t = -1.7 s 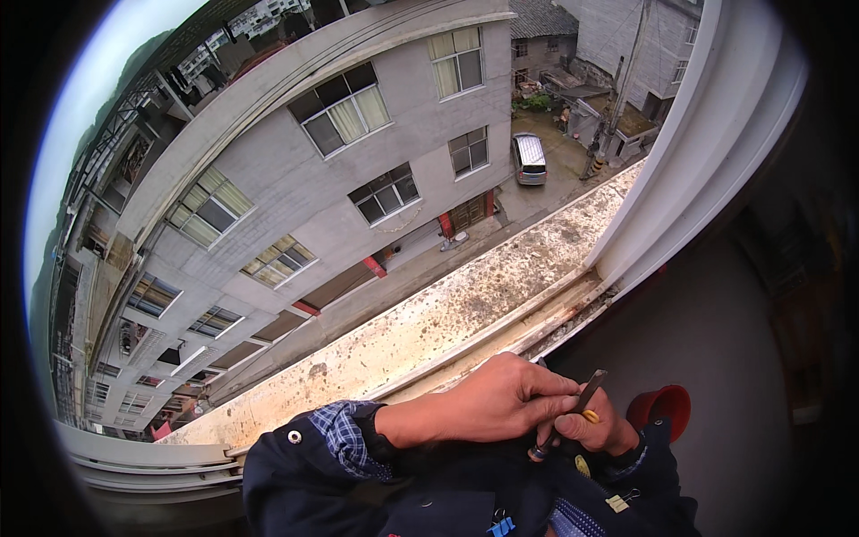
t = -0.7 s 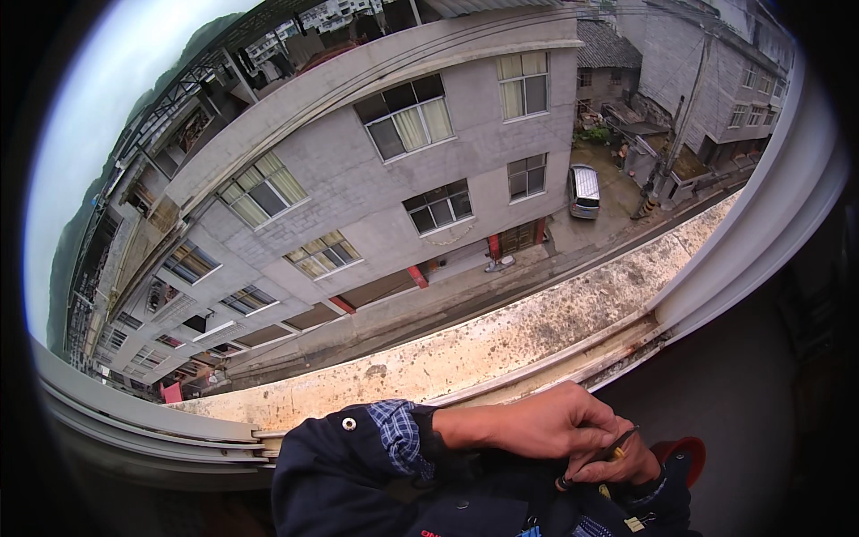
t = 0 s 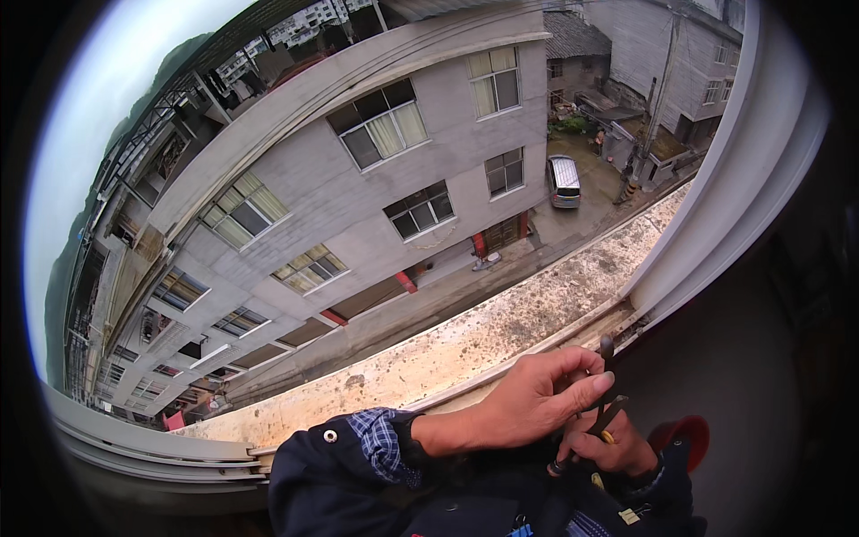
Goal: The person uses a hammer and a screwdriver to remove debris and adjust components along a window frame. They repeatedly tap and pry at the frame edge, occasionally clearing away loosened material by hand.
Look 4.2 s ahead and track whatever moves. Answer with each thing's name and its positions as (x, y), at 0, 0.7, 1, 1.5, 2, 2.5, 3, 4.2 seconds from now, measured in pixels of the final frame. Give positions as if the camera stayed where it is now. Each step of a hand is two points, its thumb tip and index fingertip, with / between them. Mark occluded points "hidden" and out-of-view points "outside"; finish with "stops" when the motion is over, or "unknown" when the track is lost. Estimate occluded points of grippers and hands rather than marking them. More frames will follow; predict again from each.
small gold metal spoon: hidden (592, 401) (583, 411) (559, 416) (521, 397) (565, 374) (570, 368) (606, 346)
screwdriver with black and yellow handle: (597, 466) (625, 423) (617, 423) (614, 424) (622, 420) (628, 417) stops
bunch of flat steel chisel and yellow-handled tool: (595, 430) (643, 397) (628, 396) (622, 399) (632, 397) (638, 397) (642, 401) (646, 401)
left hand: (601, 380)/(598, 382) (560, 426)/(571, 408) (547, 433)/(561, 407) (521, 436)/(533, 412) (470, 423)/(498, 400) (527, 399)/(554, 375) (553, 384)/(554, 373) (597, 350)/(583, 370)
right hand: (566, 444)/(564, 450) (643, 387)/(607, 414) (621, 387)/(601, 415) (610, 387)/(593, 417) (620, 385)/(603, 416) (628, 385)/(607, 414) (633, 389)/(612, 418) (634, 391)/(616, 419)

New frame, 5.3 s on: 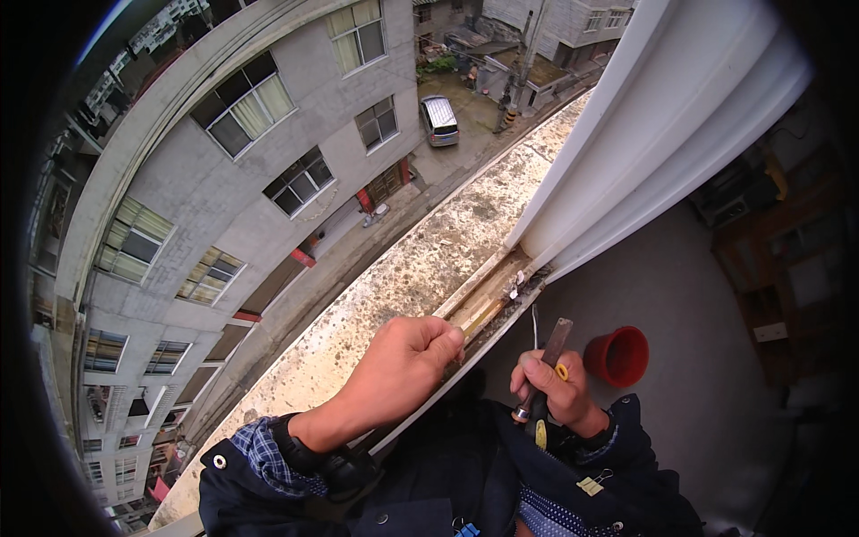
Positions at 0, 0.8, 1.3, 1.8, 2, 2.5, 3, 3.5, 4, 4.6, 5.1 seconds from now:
small gold metal spoon: (478, 324) (376, 261) (476, 359) (510, 436) (510, 438) (517, 439) (513, 390) (522, 401) (514, 418) (528, 412) (508, 412)
screwdriver with black and yellow handle: (538, 384) (531, 383) (540, 373) (529, 363) (521, 359) (516, 353) (506, 337) (515, 335) (509, 342) (511, 340) (501, 337)
bunch of flat steel chisel and yellow-handled tool: (546, 365) (540, 361) (549, 346) (544, 334) (538, 329) (548, 332) (591, 344) (540, 342) (535, 347) (537, 345) (524, 339)
left hand: (459, 333)/(453, 361) (363, 292)/(351, 298) (473, 387)/(477, 381) (496, 440)/(480, 429) (517, 449)/(474, 422) (500, 436)/(459, 411) (497, 398)/(455, 398) (502, 405)/(464, 388) (498, 415)/(466, 405) (511, 410)/(477, 383) (499, 390)/(477, 364)
right hand: (528, 358)/(514, 389) (524, 352)/(508, 385) (533, 332)/(520, 370) (533, 314)/(510, 353) (525, 312)/(505, 349) (556, 305)/(520, 344) (594, 317)/(565, 349) (523, 335)/(513, 372) (513, 342)/(506, 382) (516, 339)/(508, 378) (501, 333)/(506, 381)

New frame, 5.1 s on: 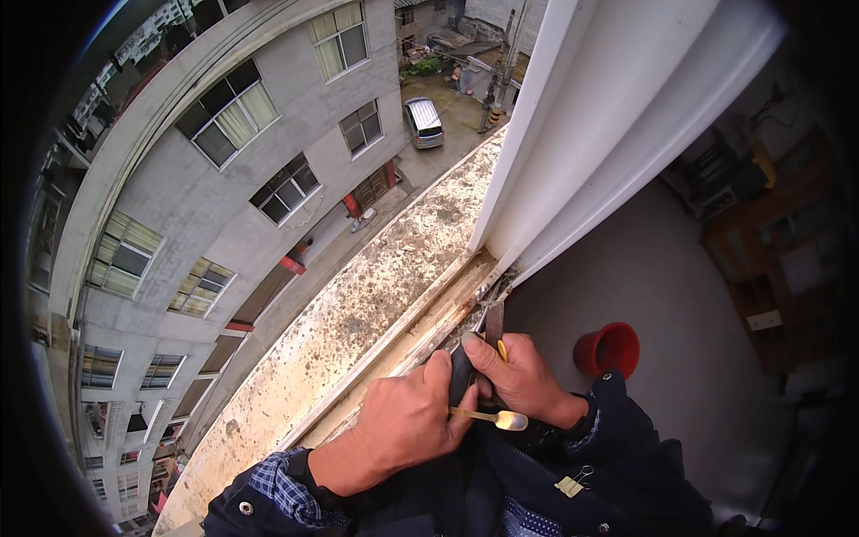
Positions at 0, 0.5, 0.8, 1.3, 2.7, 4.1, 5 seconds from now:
small gold metal spoon: (481, 415) (456, 395) (444, 391) (453, 417) (441, 356) (418, 377) (442, 395)
screwdriver with black and yellow handle: (470, 340) (457, 331) (454, 327) (453, 339) (453, 318) (452, 319) (457, 328)
bunch of flat steel chisel and yellow-handled tool: (494, 341) (485, 336) (480, 331) (480, 345) (481, 318) (474, 341) (479, 355)
left hand: (470, 393)/(447, 368) (457, 382)/(426, 363) (444, 377)/(418, 357) (449, 397)/(422, 367) (440, 359)/(419, 342) (433, 360)/(420, 336) (448, 379)/(420, 364)
right hand: (468, 336)/(478, 384) (452, 331)/(466, 366) (449, 328)/(462, 369) (450, 346)/(462, 379) (457, 307)/(463, 356) (445, 339)/(457, 342) (447, 354)/(450, 352)

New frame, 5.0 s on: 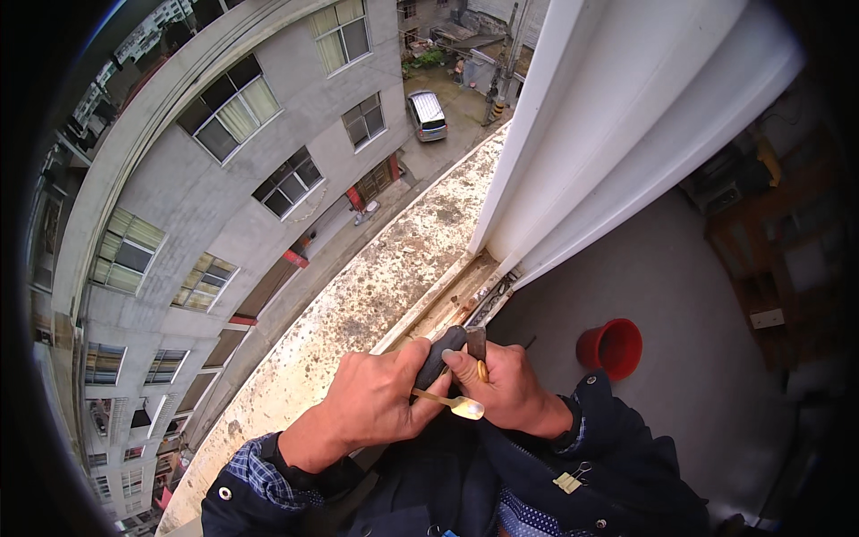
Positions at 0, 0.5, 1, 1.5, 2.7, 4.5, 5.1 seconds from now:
small gold metal spoon: (440, 399) (463, 402) (482, 434) (481, 485) (350, 447) hidden (475, 300)
screwdriver with black and yellow handle: (456, 332) (464, 337) (461, 359) (493, 388) (467, 408) (554, 408) (549, 407)
bunch of flat steel chisel and yellow-handled tool: (478, 358) (488, 361) (495, 370) (515, 379) (484, 391) (573, 398) (570, 397)
left hand: (447, 383)/(419, 368) (459, 390)/(426, 371) (470, 418)/(429, 394) (476, 493)/(435, 427) (337, 467)/(328, 478) (465, 329)/(458, 327) (460, 335)/(450, 329)
right hand: (446, 358)/(449, 355) (456, 359)/(461, 371) (466, 366)/(475, 408) (484, 397)/(482, 409) (458, 425)/(462, 428) (546, 425)/(536, 428) (541, 422)/(533, 424)

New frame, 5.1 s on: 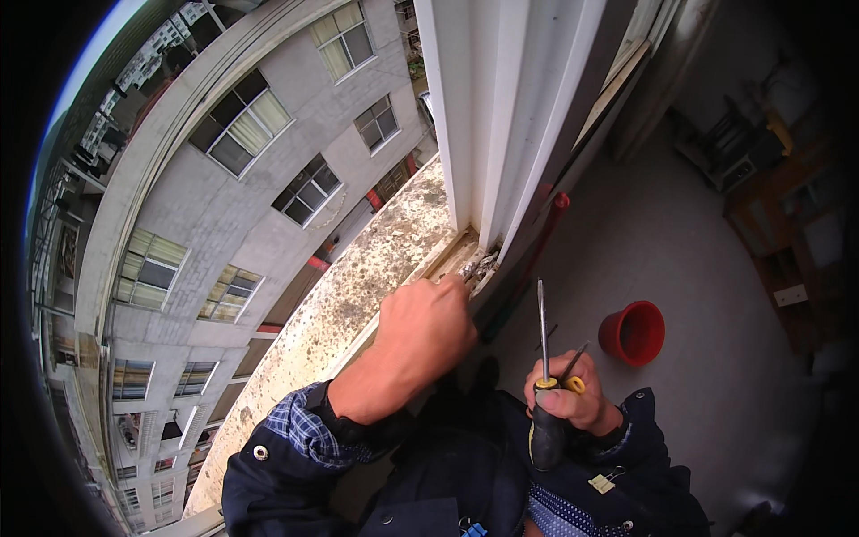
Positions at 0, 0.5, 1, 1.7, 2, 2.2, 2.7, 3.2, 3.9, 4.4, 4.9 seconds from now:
small gold metal spoon: (467, 278) (459, 280) (386, 255) (431, 330) (468, 281) (468, 281) (466, 279) (447, 293) (424, 326) (462, 296) (434, 278)
screwdriver with black and yellow handle: (546, 384) (538, 385) (530, 386) (528, 381) (534, 380) (541, 378) (534, 380) (525, 379) (526, 376) (532, 373) (536, 371)
bunch of flat steel chisel and yellow-handled tool: (568, 373) (561, 376) (552, 377) (549, 371) (554, 369) (562, 367) (555, 370) (547, 368) (546, 365) (553, 363) (557, 362)
left hand: (454, 314)/(444, 309) (444, 318)/(439, 314) (371, 275)/(369, 283) (408, 352)/(395, 359) (445, 319)/(438, 320) (460, 306)/(447, 306) (446, 312)/(440, 310) (437, 301)/(419, 320) (406, 337)/(382, 355) (439, 331)/(426, 334) (455, 307)/(447, 306)
right hand: (537, 400)/(531, 404) (528, 402)/(524, 404) (520, 403)/(518, 405) (520, 398)/(517, 400) (526, 395)/(521, 398) (531, 393)/(526, 397) (526, 396)/(522, 401) (517, 394)/(516, 398) (517, 391)/(514, 396) (524, 388)/(521, 394) (529, 387)/(525, 392)

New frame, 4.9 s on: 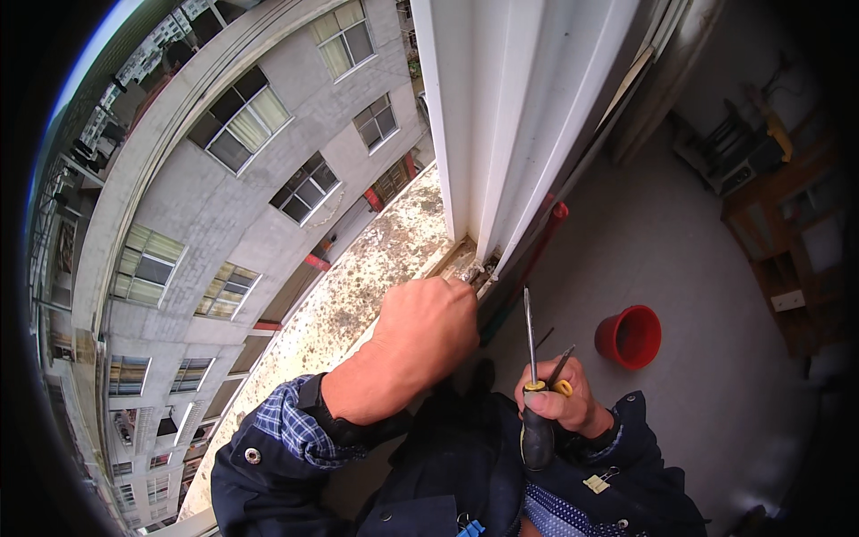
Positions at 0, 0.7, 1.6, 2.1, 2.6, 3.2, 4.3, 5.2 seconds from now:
small gold metal spoon: (431, 289) (391, 263) (446, 287) (451, 306) (439, 329) hidden hidden (387, 283)
screwdriver with black and yellow handle: (534, 385) (525, 387) (521, 387) (518, 386) (522, 385) (526, 381) (524, 375) (506, 378)
bunch of flat steel chisel and yellow-handled tool: (556, 376) (547, 378) (544, 378) (540, 377) (543, 377) (547, 373) (546, 366) (529, 369)
left hand: (452, 318)/(444, 317) (369, 291)/(360, 299) (424, 321)/(414, 316) (425, 338)/(417, 335) (416, 366)/(404, 358) (465, 315)/(451, 305) (452, 324)/(440, 316) (375, 298)/(359, 311)
right hand: (526, 401)/(522, 406) (516, 403)/(513, 407) (512, 401)/(509, 406) (509, 402)/(508, 405) (512, 400)/(510, 405) (518, 396)/(513, 401) (516, 390)/(512, 394) (496, 391)/(499, 399)

